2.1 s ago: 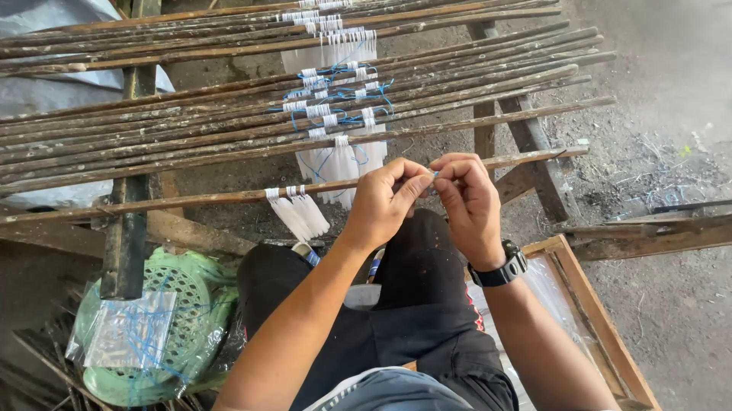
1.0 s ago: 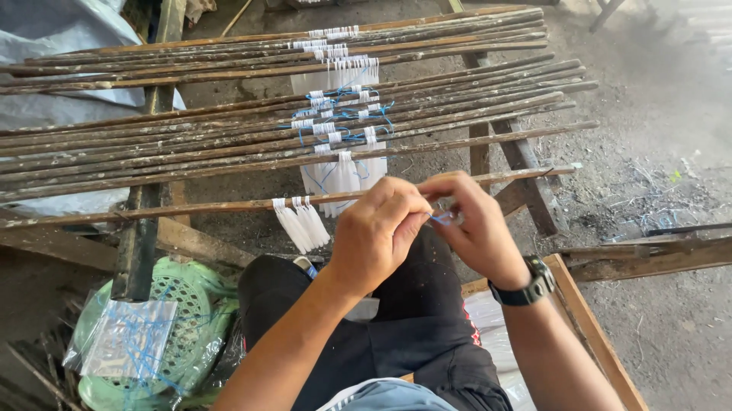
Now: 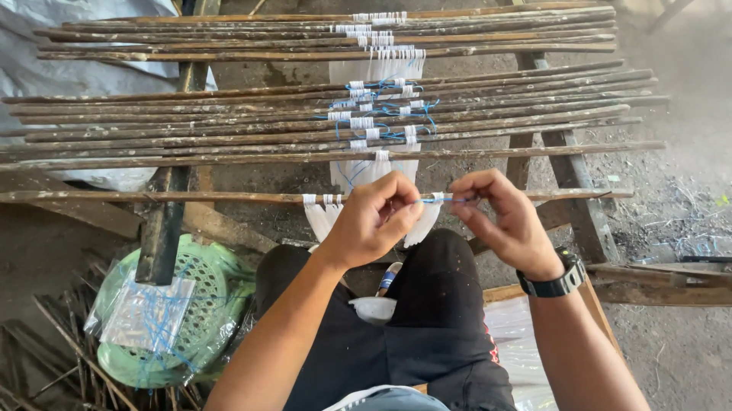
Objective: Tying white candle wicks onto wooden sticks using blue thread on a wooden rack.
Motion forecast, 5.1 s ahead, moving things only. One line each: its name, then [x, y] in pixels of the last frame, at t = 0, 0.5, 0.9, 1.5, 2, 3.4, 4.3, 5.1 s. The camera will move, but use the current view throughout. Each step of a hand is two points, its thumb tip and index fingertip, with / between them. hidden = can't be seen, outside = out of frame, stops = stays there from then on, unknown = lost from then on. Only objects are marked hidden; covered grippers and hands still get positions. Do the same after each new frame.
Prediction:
bundle of white candle wicks: [324, 217] [324, 217] [324, 217] [330, 229] [314, 236] [378, 278] [340, 224] [340, 224]
piece of blue thread: [444, 200] [444, 195] [441, 183] stops
piece of blue thread: hidden hidden hidden hidden hidden hidden [287, 316] [406, 334]
left hand: [417, 208]/[414, 214] [392, 196]/[385, 188] [287, 183]/[277, 177] [305, 193]/[300, 198] [303, 200]/[299, 199] [154, 332]/[157, 315] [279, 350]/[281, 346] [387, 353]/[386, 358]
right hand: [457, 210]/[456, 188] [471, 184]/[453, 175] [457, 146]/[453, 148] [347, 209]/[340, 202] [308, 212]/[314, 200] [336, 204]/[335, 197] [337, 337]/[321, 317] [433, 301]/[429, 312]

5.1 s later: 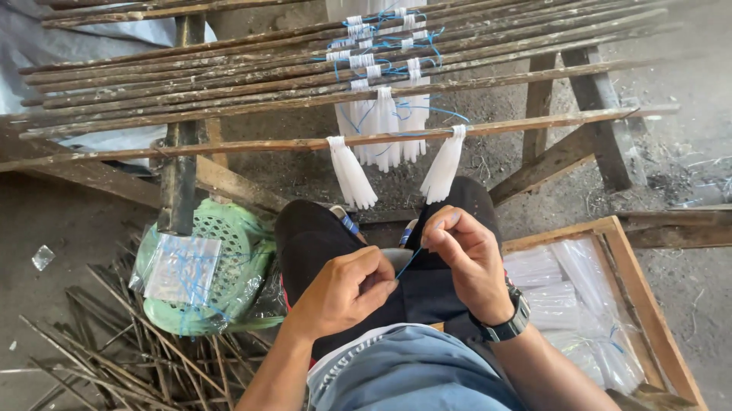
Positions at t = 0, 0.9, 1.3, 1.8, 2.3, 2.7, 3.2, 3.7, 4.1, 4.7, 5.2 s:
piece of blue thread: [408, 261] [427, 235] [416, 237] [416, 240] [347, 247] [336, 224] [384, 255] [390, 265] [370, 268] [295, 144] [266, 97]
left hand: [391, 280]/[390, 285] [411, 239]/[413, 237] [411, 239]/[409, 247] [410, 239]/[407, 241] [284, 201]/[295, 216] [275, 217]/[259, 197] [378, 257]/[378, 247] [381, 264]/[378, 275] [396, 268]/[394, 242] [272, 153]/[276, 158] [254, 107]/[254, 110]
right hand: [433, 228]/[431, 240] [421, 234]/[423, 236] [422, 240]/[422, 239] [421, 239]/[420, 237] [392, 257]/[388, 265] [404, 255]/[398, 255] [412, 255]/[404, 252] [408, 256]/[400, 252] [399, 260]/[397, 263] [346, 140]/[349, 133] [310, 144]/[354, 151]

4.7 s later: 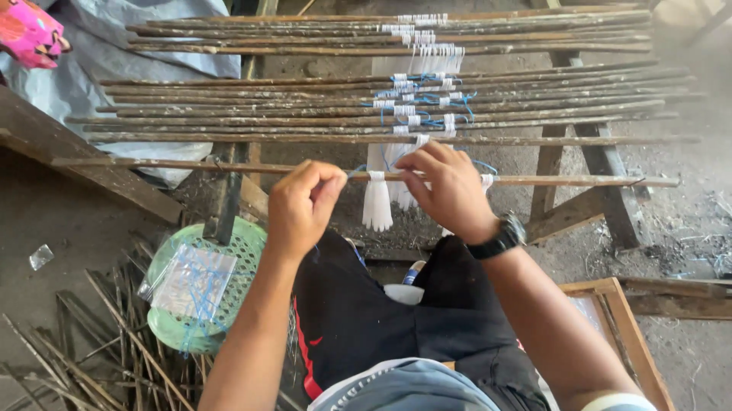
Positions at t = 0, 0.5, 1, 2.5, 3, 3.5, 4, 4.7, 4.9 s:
piece of blue thread: [357, 170] [333, 128] [336, 134] [378, 180] [380, 179] [382, 179] [385, 178] [387, 171] [386, 169]
left hand: [340, 175]/[341, 180] [321, 135]/[319, 138] [324, 139]/[323, 143] [361, 183]/[359, 185] [364, 185]/[365, 187] [366, 185]/[368, 186] [372, 177]/[372, 181] [381, 181]/[377, 180] [383, 183]/[379, 176]
right hand: [400, 172]/[402, 167] [362, 173]/[397, 183] [381, 172]/[394, 186] [394, 169]/[401, 174] [393, 170]/[401, 174] [393, 169]/[399, 174] [392, 170]/[400, 174] [394, 175]/[397, 172] [411, 165]/[403, 166]

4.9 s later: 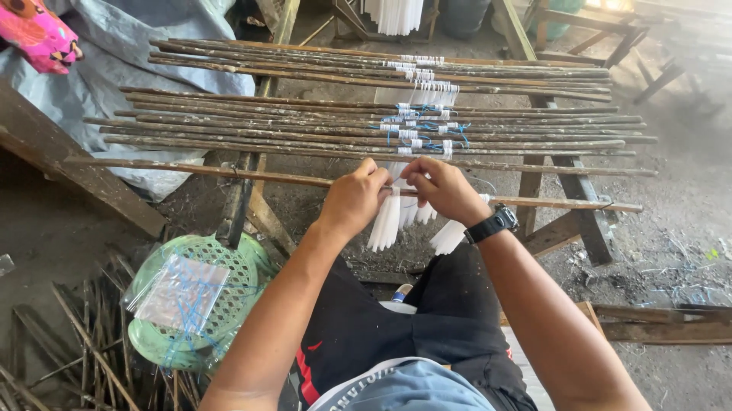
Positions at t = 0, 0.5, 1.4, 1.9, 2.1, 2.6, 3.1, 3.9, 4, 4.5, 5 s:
bundle of white candle wicks: [385, 221] [402, 215] stops
piece of blue thread: [392, 183] [371, 200] [443, 186] [463, 187] [465, 185] [453, 190] [454, 186] [457, 191] [458, 190] [414, 225] [416, 217]
left hand: [388, 195]/[385, 188] [356, 216]/[354, 204] [459, 187]/[455, 183] [466, 190]/[468, 188] [461, 189]/[459, 189] [456, 196]/[452, 196] [456, 188]/[452, 190] [457, 194]/[454, 192] [461, 195]/[456, 194] [425, 250]/[426, 249] [424, 248]/[421, 252]
right hand: [416, 179]/[408, 180] [403, 181]/[404, 183] [464, 182]/[468, 191] [477, 180]/[482, 189] [482, 177]/[478, 187] [460, 183]/[456, 183] [459, 187]/[458, 188] [462, 188]/[467, 195] [461, 189]/[469, 196] [422, 240]/[412, 248] [422, 230]/[415, 232]

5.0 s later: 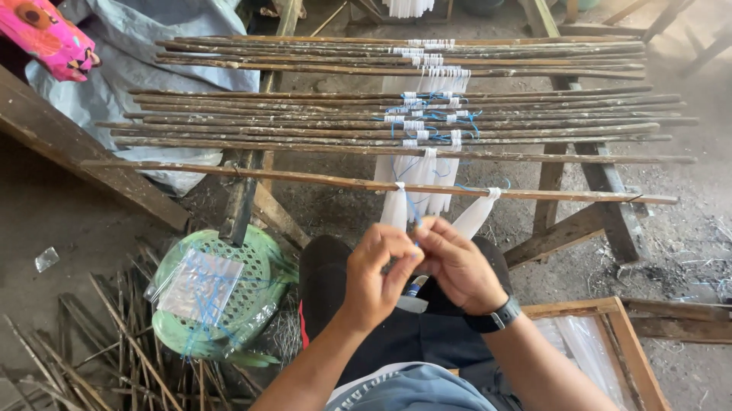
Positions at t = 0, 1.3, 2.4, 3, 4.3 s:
piece of blue thread: [414, 217] [459, 204] [439, 200] [437, 198] [458, 208]
left hand: [418, 252]/[415, 256] [456, 191]/[449, 188] [435, 192]/[437, 203] [429, 189]/[430, 199] [455, 213]/[459, 197]
right hand: [423, 229]/[417, 231] [464, 214]/[462, 215] [441, 196]/[439, 197] [431, 204]/[439, 193] [478, 203]/[472, 209]

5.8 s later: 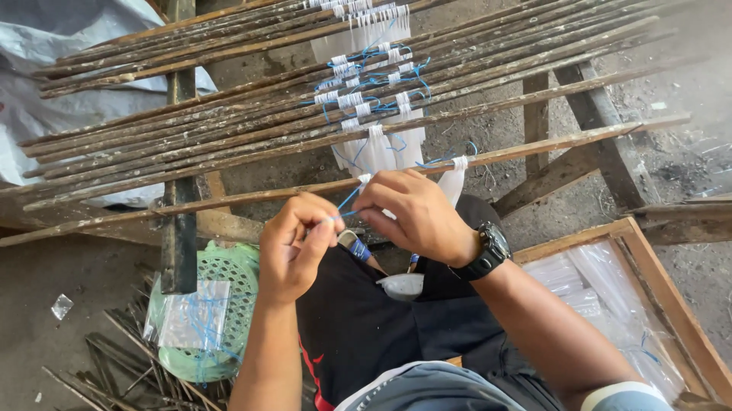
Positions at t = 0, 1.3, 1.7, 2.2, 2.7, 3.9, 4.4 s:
long brown wooden stick: [349, 184] [332, 171] [337, 149] [330, 151] [332, 160] stops
bundle of white candle wicks: [368, 188] [366, 199] [356, 177] stops
bundle of white candle wicks: [452, 185] [438, 188] [414, 167] [420, 164] stops
piece of blue thread: [348, 205] [338, 158] hidden hidden hidden [324, 161] [324, 161]
wooden stick with a row of white wicks: [337, 27] [337, 27] [337, 27] [337, 27] [337, 27] [341, 23] [335, 8]
left hand: [329, 222]/[331, 231] [322, 146]/[323, 153] [344, 107]/[341, 114] [335, 79]/[338, 89] [328, 78]/[331, 85] [332, 40]/[320, 29] [329, 20]/[318, 12]
right hand: [357, 211]/[361, 210] [436, 154]/[434, 149] [427, 137]/[421, 125] [488, 60]/[503, 21] [473, 68]/[499, 20] [475, 61]/[500, 24] [474, 59]/[498, 23]

